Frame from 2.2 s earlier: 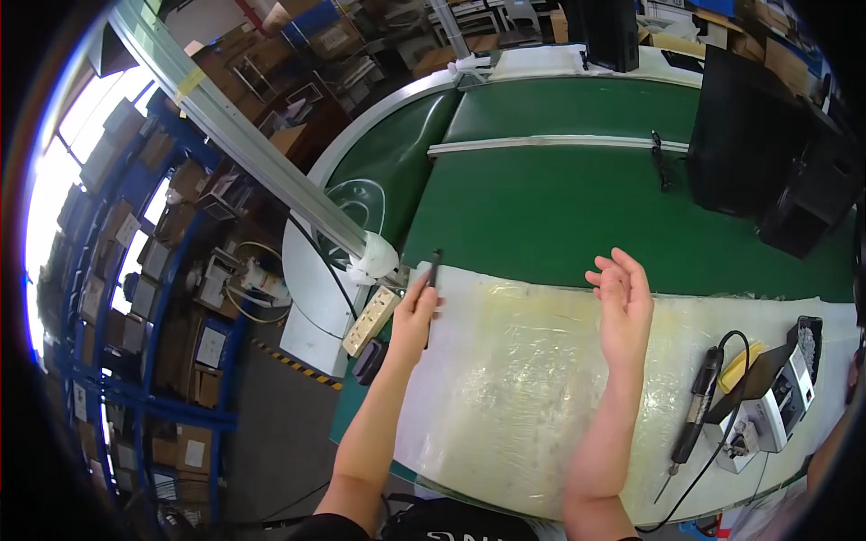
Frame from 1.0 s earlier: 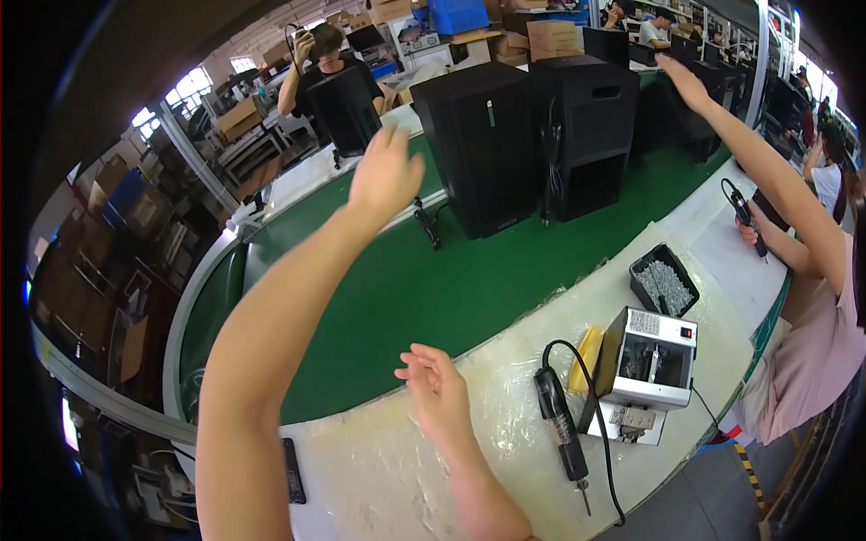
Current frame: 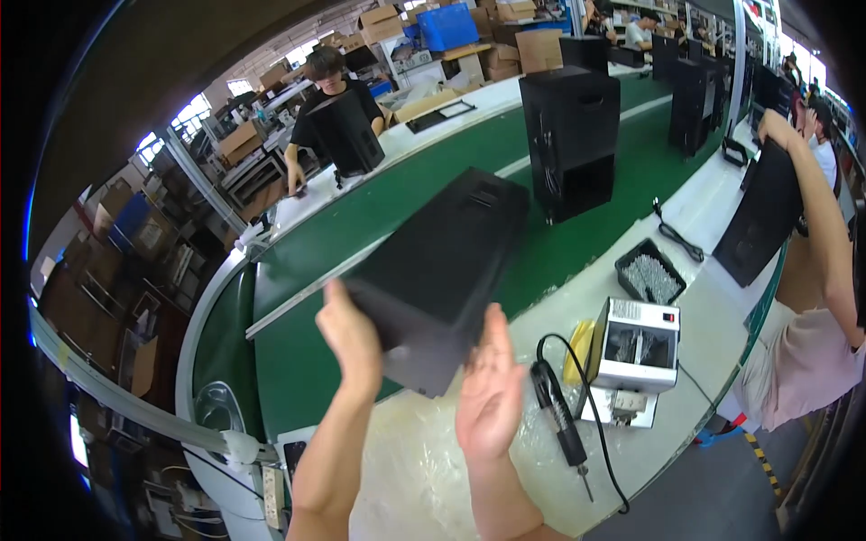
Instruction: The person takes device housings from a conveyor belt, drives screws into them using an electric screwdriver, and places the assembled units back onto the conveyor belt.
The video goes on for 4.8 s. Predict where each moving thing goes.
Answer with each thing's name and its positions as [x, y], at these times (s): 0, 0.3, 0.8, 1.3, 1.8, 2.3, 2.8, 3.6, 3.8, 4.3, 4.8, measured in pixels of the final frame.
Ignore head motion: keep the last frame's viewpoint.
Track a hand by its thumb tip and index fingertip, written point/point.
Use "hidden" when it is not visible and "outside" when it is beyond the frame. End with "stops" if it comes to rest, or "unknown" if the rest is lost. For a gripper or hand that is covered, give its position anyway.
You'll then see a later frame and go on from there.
black device housing with power cord: [436, 277] [363, 430] [408, 502] [414, 514] [432, 520] [447, 521] [447, 522] [431, 515] [431, 516] [427, 517] [424, 524]
black electric screwdriver: [558, 414] [558, 414] [549, 397] [654, 429] [674, 403] [472, 486] [381, 461] [716, 386] [689, 371] [694, 384] outside
left hand: [330, 281]/[356, 299] [236, 438]/[276, 434] [269, 501]/[300, 528] [432, 467]/[399, 431] [454, 478]/[422, 439] [467, 478]/[437, 448] [469, 481]/[434, 451] [451, 470]/[428, 436] [442, 471]/[423, 437] [343, 528]/[330, 506] [356, 526]/[338, 510]
right hand: [516, 356]/[494, 314] [540, 458]/[544, 413] [537, 415]/[557, 387] [636, 428]/[673, 393] [657, 386]/[695, 374] [419, 478]/[550, 345] [354, 445]/[374, 347] [708, 365]/[746, 352] [673, 360]/[711, 342] [682, 366]/[720, 356] unknown

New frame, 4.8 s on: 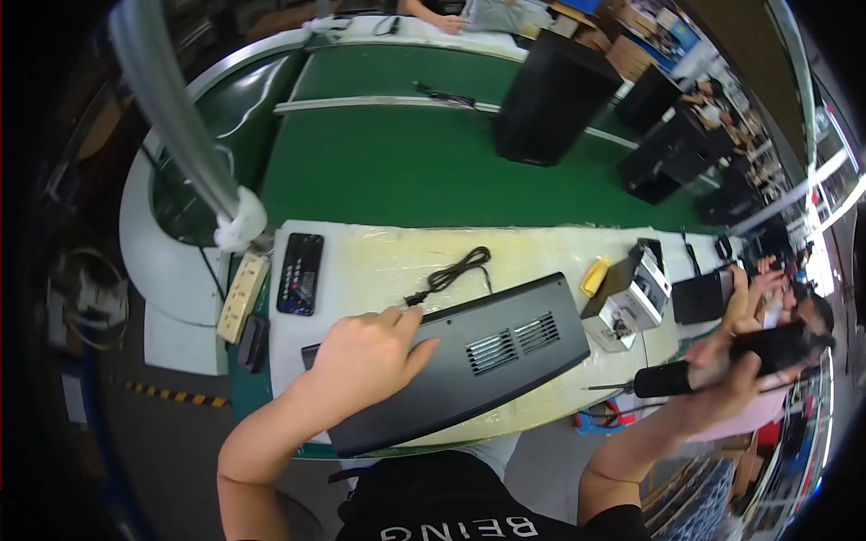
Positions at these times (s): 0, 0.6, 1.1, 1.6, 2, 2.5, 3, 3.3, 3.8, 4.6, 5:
black device housing with power cord: [447, 365] [440, 371] [439, 373] [435, 379] [429, 357] [456, 334] [573, 313] [575, 308] [573, 308] [576, 292] [469, 280]
black electric screwdriver: [724, 362] [574, 270] [551, 261] [542, 225] [729, 329] [689, 314] [761, 295] [809, 170] [771, 136] [818, 218] [690, 312]
left hand: [426, 342]/[406, 320] [428, 345]/[400, 334] [427, 347]/[400, 330] [423, 344]/[402, 326] [270, 320]/[305, 347] [372, 161]/[358, 188] [641, 259]/[609, 216] [645, 256]/[608, 213] [639, 256]/[605, 212] [614, 236]/[575, 219] [377, 217]/[409, 234]
right hand: [749, 351]/[759, 308] [576, 265]/[659, 164] [529, 280]/[610, 163] [481, 248]/[540, 169] [745, 309]/[751, 303] [688, 301]/[705, 305] [777, 281]/[782, 273] unknown

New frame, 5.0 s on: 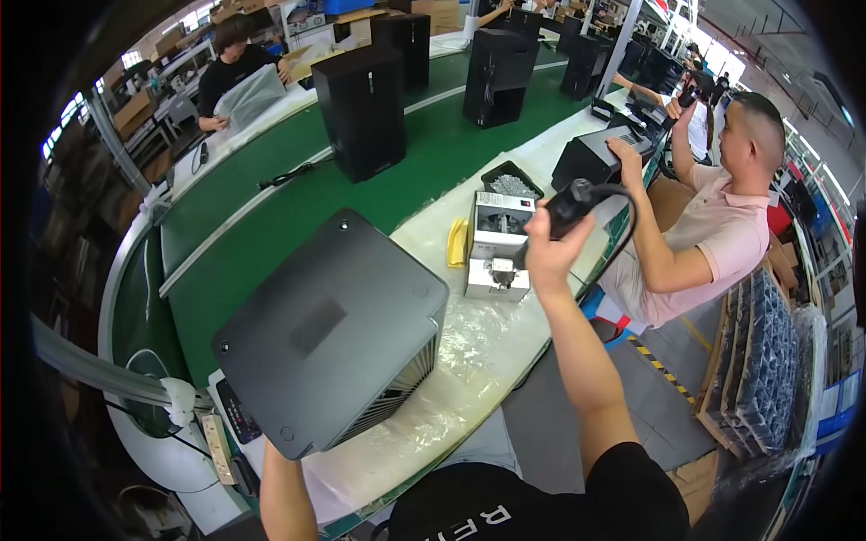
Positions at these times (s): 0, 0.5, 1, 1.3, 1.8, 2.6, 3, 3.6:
black device housing with power cord: [332, 338] [341, 328] [367, 319] [364, 330] [367, 337] [354, 320] [363, 324] [346, 333]
black electric screwdriver: [558, 219] [585, 217] [429, 183] [294, 188] [276, 192] [476, 174] [554, 233] [297, 326]
left hand: [232, 344]/[265, 337] [273, 250]/[282, 269] [349, 313]/[320, 296] [347, 311]/[325, 318] [349, 315]/[326, 318] [343, 401]/[330, 388] [312, 405]/[297, 388] [323, 400]/[311, 387]
right hand: [539, 211]/[568, 199] [582, 197]/[598, 181] [427, 151]/[450, 119] [271, 174]/[300, 137] [252, 205]/[272, 161] [458, 153]/[486, 129] [544, 222]/[570, 211] [265, 347]/[307, 173]

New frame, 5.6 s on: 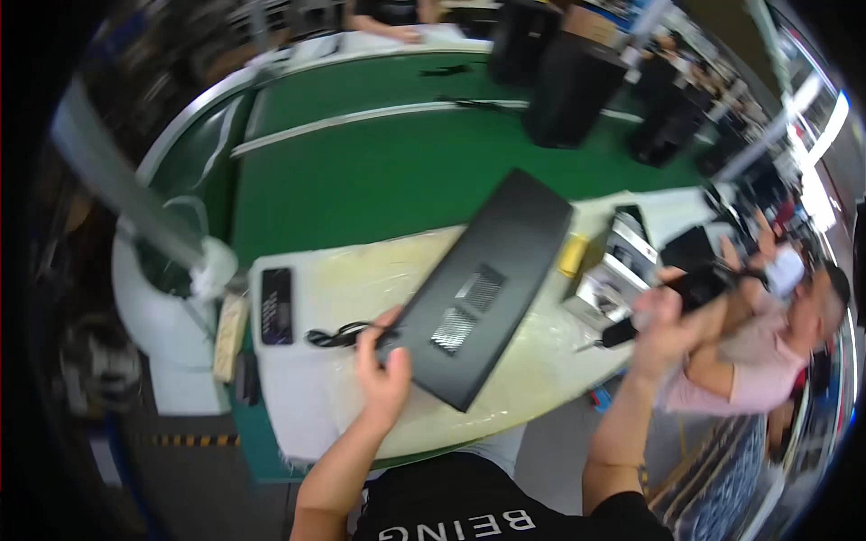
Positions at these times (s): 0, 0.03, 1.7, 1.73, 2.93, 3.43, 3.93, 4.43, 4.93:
black device housing with power cord: [478, 288] [481, 288] [468, 293] [470, 291] [450, 161] [483, 105] stops
black electric screwdriver: [663, 304] [670, 309] [664, 306] [659, 309] [552, 352] [550, 352] [535, 325] [546, 280] [546, 280]
left hand: [391, 349]/[378, 323] [401, 348]/[388, 321] [383, 343]/[398, 327] [373, 338]/[398, 330] [389, 233]/[406, 216] [440, 175]/[452, 179] [436, 293]/[440, 289] [433, 295]/[436, 292] [427, 294]/[432, 288]
right hand: [656, 278]/[681, 257] [674, 289]/[702, 256] [701, 309]/[720, 228] [685, 308]/[699, 237] [559, 329]/[531, 329] [556, 329]/[525, 344] [519, 308]/[522, 303] [419, 259]/[418, 250] [428, 260]/[421, 257]

